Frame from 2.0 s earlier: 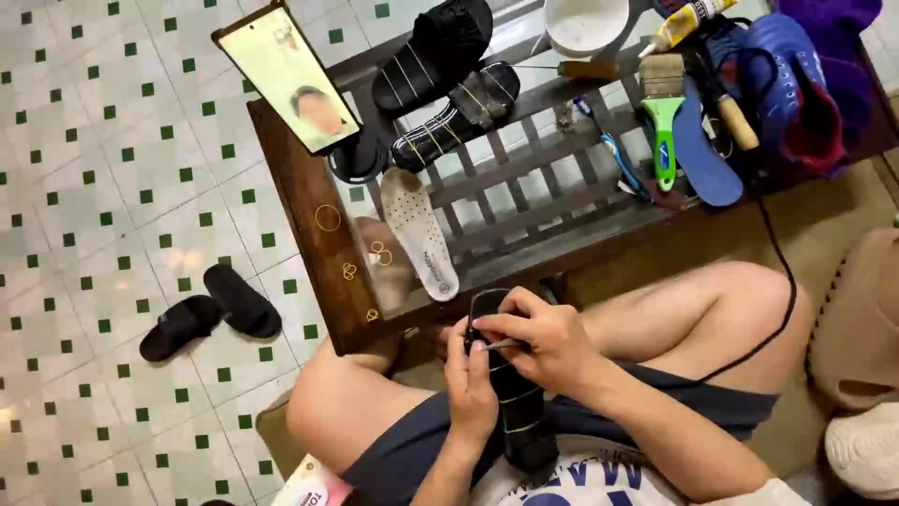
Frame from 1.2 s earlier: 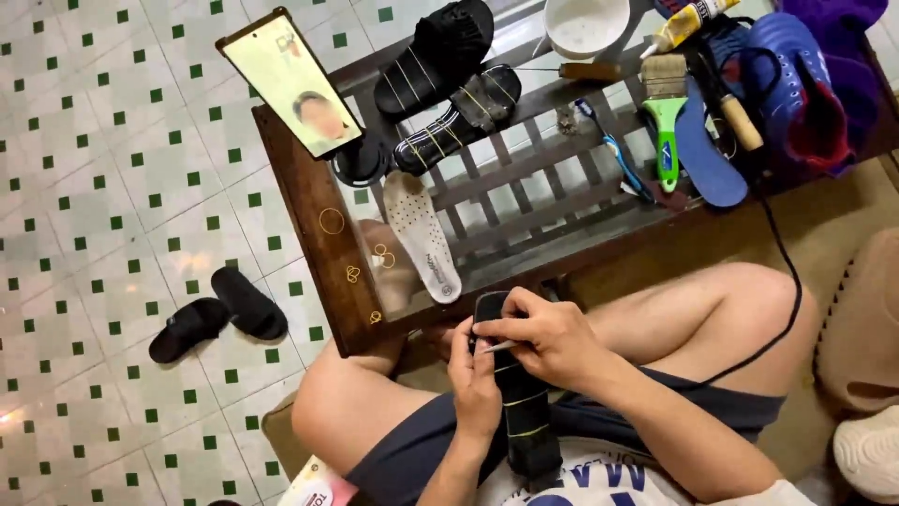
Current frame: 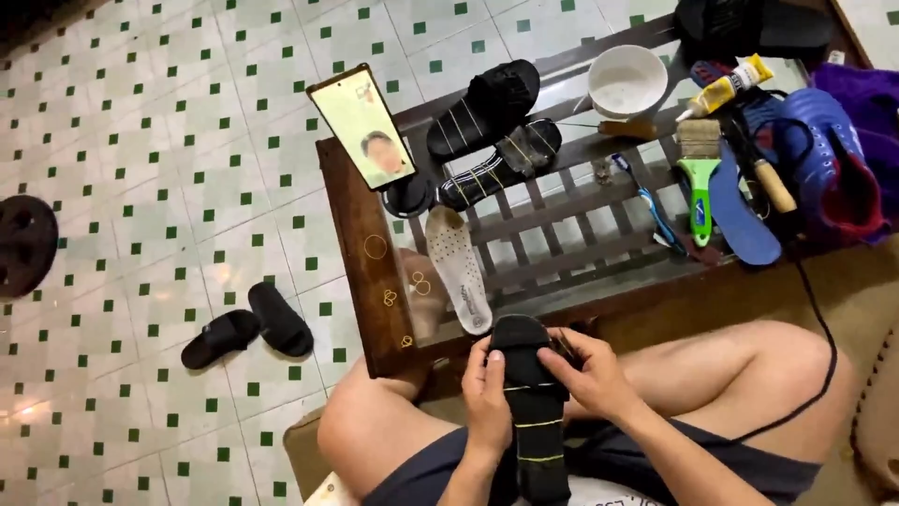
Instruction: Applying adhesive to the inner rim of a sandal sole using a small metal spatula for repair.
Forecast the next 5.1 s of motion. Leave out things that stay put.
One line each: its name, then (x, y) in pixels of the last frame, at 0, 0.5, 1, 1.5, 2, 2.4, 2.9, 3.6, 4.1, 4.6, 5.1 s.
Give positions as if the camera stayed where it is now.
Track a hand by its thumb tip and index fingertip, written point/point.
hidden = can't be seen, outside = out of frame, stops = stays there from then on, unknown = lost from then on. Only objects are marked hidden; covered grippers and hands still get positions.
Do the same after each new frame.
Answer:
black slide sandal wrapped with yellow rubber bands: (534, 408) (488, 410) (534, 357) (539, 322) (542, 324) (542, 325) (542, 328) (545, 321) (546, 323) (549, 326) (537, 387)
small metal tweezer-like tool: (565, 347) (572, 353) (582, 315) (589, 285) (592, 288) (592, 287) (594, 293) (596, 284) (597, 286) (596, 286) (569, 345)
left hand: (496, 357)/(505, 336) (444, 368)/(443, 344) (501, 305)/(504, 291) (510, 276)/(515, 262) (512, 280)/(521, 266) (512, 279)/(520, 267) (513, 284)/(520, 270) (515, 277)/(523, 265) (515, 278)/(523, 265) (514, 281)/(520, 267) (506, 335)/(512, 311)
right hand: (545, 359)/(535, 340) (548, 361)/(536, 350) (562, 314)/(546, 313) (578, 293)/(564, 295) (581, 295)/(568, 295) (581, 296)/(568, 295) (582, 301)/(569, 298) (585, 293)/(572, 293) (587, 295)/(573, 293) (586, 293)/(573, 295) (552, 345)/(541, 325)

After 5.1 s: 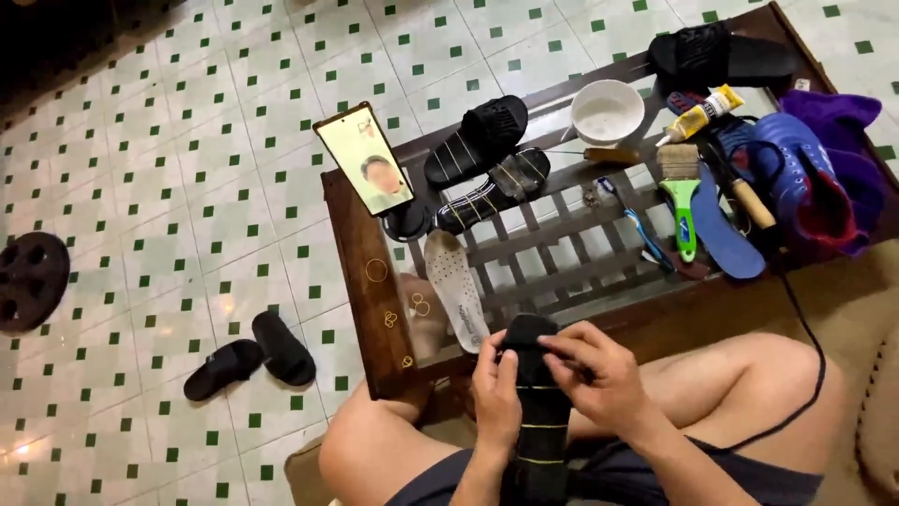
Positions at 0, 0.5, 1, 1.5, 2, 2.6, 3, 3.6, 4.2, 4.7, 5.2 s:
black slide sandal wrapped with yellow rubber bands: (539, 408) (533, 438) (539, 429) stops
small metal tweezer-like tool: (569, 364) (534, 391) (538, 381) stops
left hand: (509, 357)/(514, 334) (509, 389)/(508, 358) (514, 382)/(514, 351) (517, 382)/(518, 351) stops
right hand: (553, 364)/(542, 344) (545, 390)/(519, 367) (546, 384)/(516, 359) (556, 386)/(517, 362) stops

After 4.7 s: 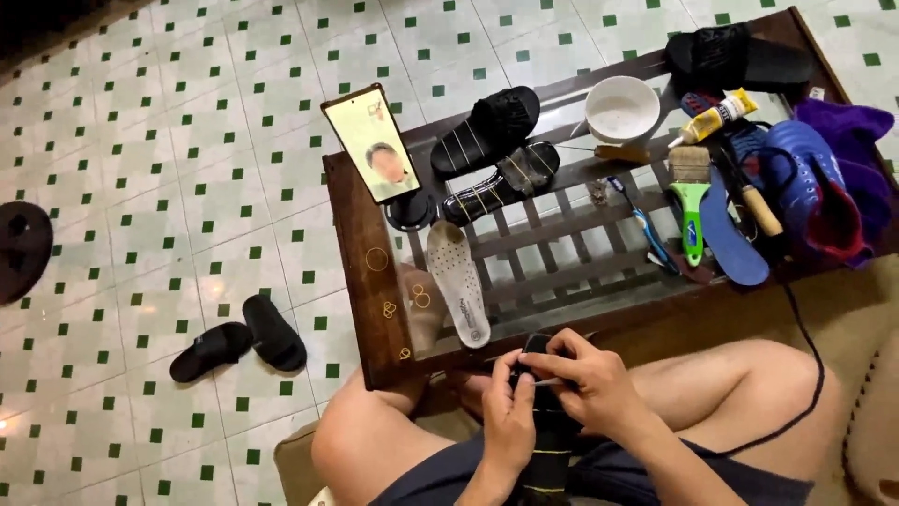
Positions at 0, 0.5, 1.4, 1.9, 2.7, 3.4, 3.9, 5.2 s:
black slide sandal wrapped with yellow rubber bands: (549, 426) (552, 427) (545, 433) (537, 442) (540, 447) (537, 412) (533, 395) (547, 424)
small metal tweezer-like tool: (549, 381) (552, 382) (544, 387) (546, 391) (546, 397) (554, 398) (549, 448) (552, 403)
left hand: (527, 381)/(526, 352) (528, 381)/(528, 354) (520, 387)/(521, 358) (515, 393)/(517, 361) (527, 400)/(517, 359) (517, 393)/(507, 353) (518, 394)/(501, 355) (513, 394)/(509, 361)
right hand: (566, 389)/(524, 359) (565, 389)/(527, 359) (559, 394)/(517, 363) (537, 385)/(523, 362) (546, 397)/(522, 369) (539, 400)/(531, 381) (558, 420)/(540, 402) (549, 393)/(531, 368)

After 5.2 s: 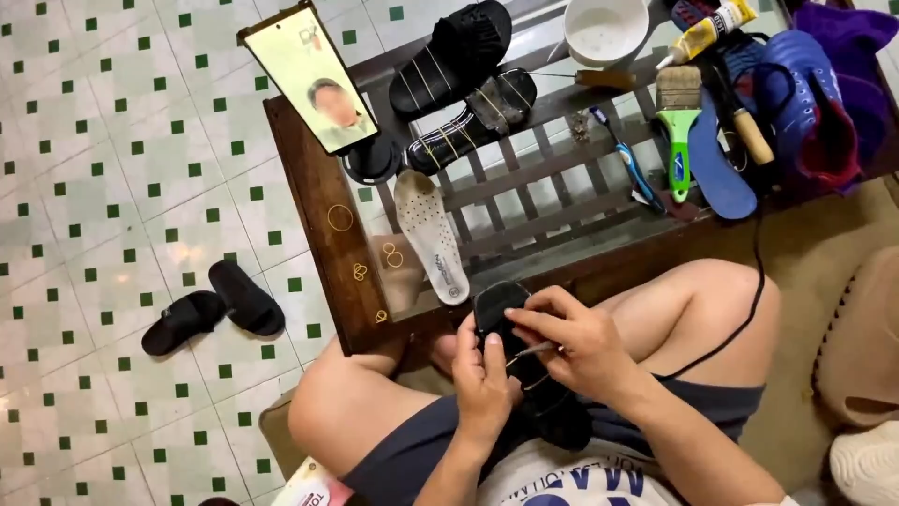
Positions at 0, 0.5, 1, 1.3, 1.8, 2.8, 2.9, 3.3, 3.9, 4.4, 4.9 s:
black slide sandal wrapped with yellow rubber bands: (531, 368) (534, 375) (526, 383) (529, 391) (508, 322) (500, 309) (500, 310) (498, 309) (500, 313) (504, 316) (507, 320)
small metal tweezer-like tool: (535, 349) (532, 349) (528, 359) (521, 367) (529, 366) (504, 379) (506, 379) (499, 381) (508, 386) (514, 392) (563, 332)
left hand: (496, 340)/(491, 306) (500, 343)/(497, 309) (501, 350)/(495, 314) (500, 353)/(497, 317) (484, 334)/(476, 300) (458, 316)/(461, 295) (460, 317)/(465, 299) (457, 312)/(460, 292) (470, 328)/(471, 300) (477, 338)/(468, 295) (478, 333)/(469, 296)
right hand: (532, 337)/(512, 315) (527, 338)/(506, 321) (547, 349)/(505, 326) (519, 341)/(501, 327) (514, 347)/(507, 338) (523, 372)/(509, 348) (522, 376)/(508, 349) (516, 368)/(501, 338) (527, 382)/(504, 359) (533, 389)/(510, 363) (538, 323)/(535, 291)

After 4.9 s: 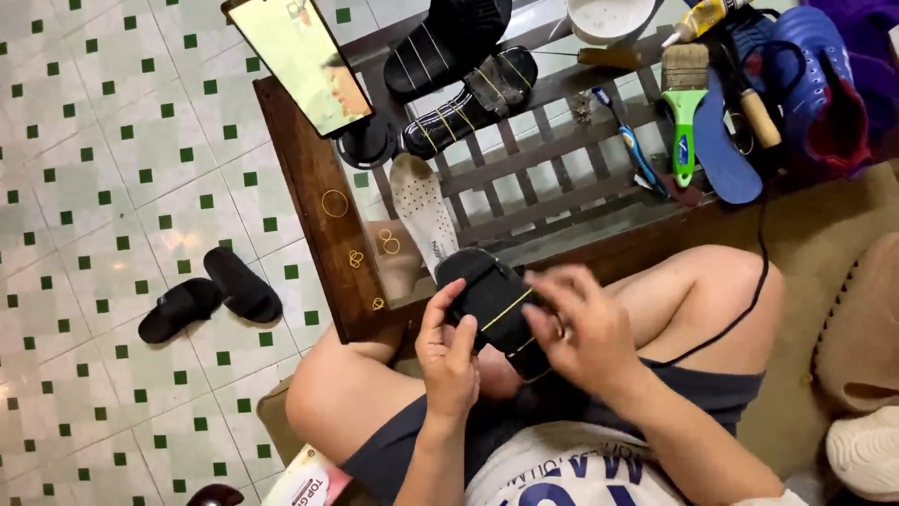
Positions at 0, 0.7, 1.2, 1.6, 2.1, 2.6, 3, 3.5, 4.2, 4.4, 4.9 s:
black slide sandal wrapped with yellow rubber bands: (501, 311) (518, 344) (515, 345) (512, 347) (516, 358) (515, 356) (514, 359) (513, 358) (521, 356) stops
small metal tweezer-like tool: (558, 323) (564, 278) (522, 350) (521, 370) (509, 365) (511, 335) (520, 361) (526, 367) (526, 328) (529, 335) (514, 348)
left hand: (472, 324)/(463, 286) (498, 348)/(481, 295) (502, 353)/(482, 296) (499, 358)/(482, 298) (501, 361)/(487, 299) (501, 354)/(488, 298) (494, 348)/(480, 306) (493, 348)/(474, 313) (505, 346)/(493, 311) (503, 347)/(493, 310) (501, 359)/(498, 306)
right hand: (532, 314)/(529, 282) (532, 294)/(525, 278) (524, 334)/(501, 321) (516, 337)/(505, 328) (512, 351)/(511, 332) (524, 349)/(525, 342) (532, 363)/(515, 350) (530, 370)/(504, 358) (525, 344)/(509, 331) (527, 347)/(506, 334) (523, 342)/(514, 327)

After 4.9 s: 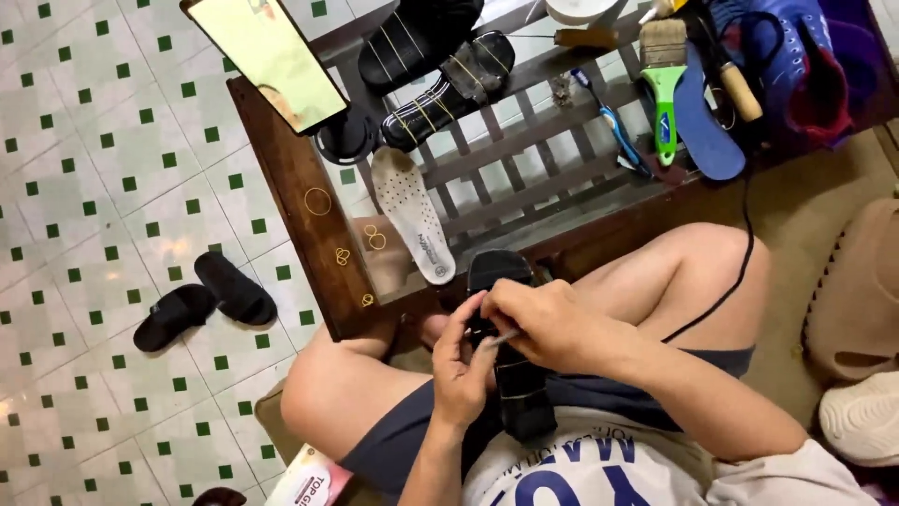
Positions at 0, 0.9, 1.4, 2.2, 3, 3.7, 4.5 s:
black slide sandal wrapped with yellow rubber bands: (513, 351) (519, 348) (517, 348) (499, 351) (503, 357) (487, 341) (470, 330)
small metal tweezer-like tool: (500, 339) (511, 312) (506, 314) (529, 278) (558, 316) (548, 267) (497, 289)
left hand: (490, 350)/(484, 298) (496, 334)/(471, 290) (497, 333)/(470, 286) (478, 336)/(454, 285) (480, 337)/(491, 323) (455, 327)/(458, 309) (437, 320)/(438, 305)
right hand: (510, 333)/(499, 318) (521, 323)/(504, 312) (527, 327)/(518, 314) (536, 281)/(530, 268) (543, 294)/(538, 285) (553, 281)/(547, 253) (520, 301)/(501, 269)

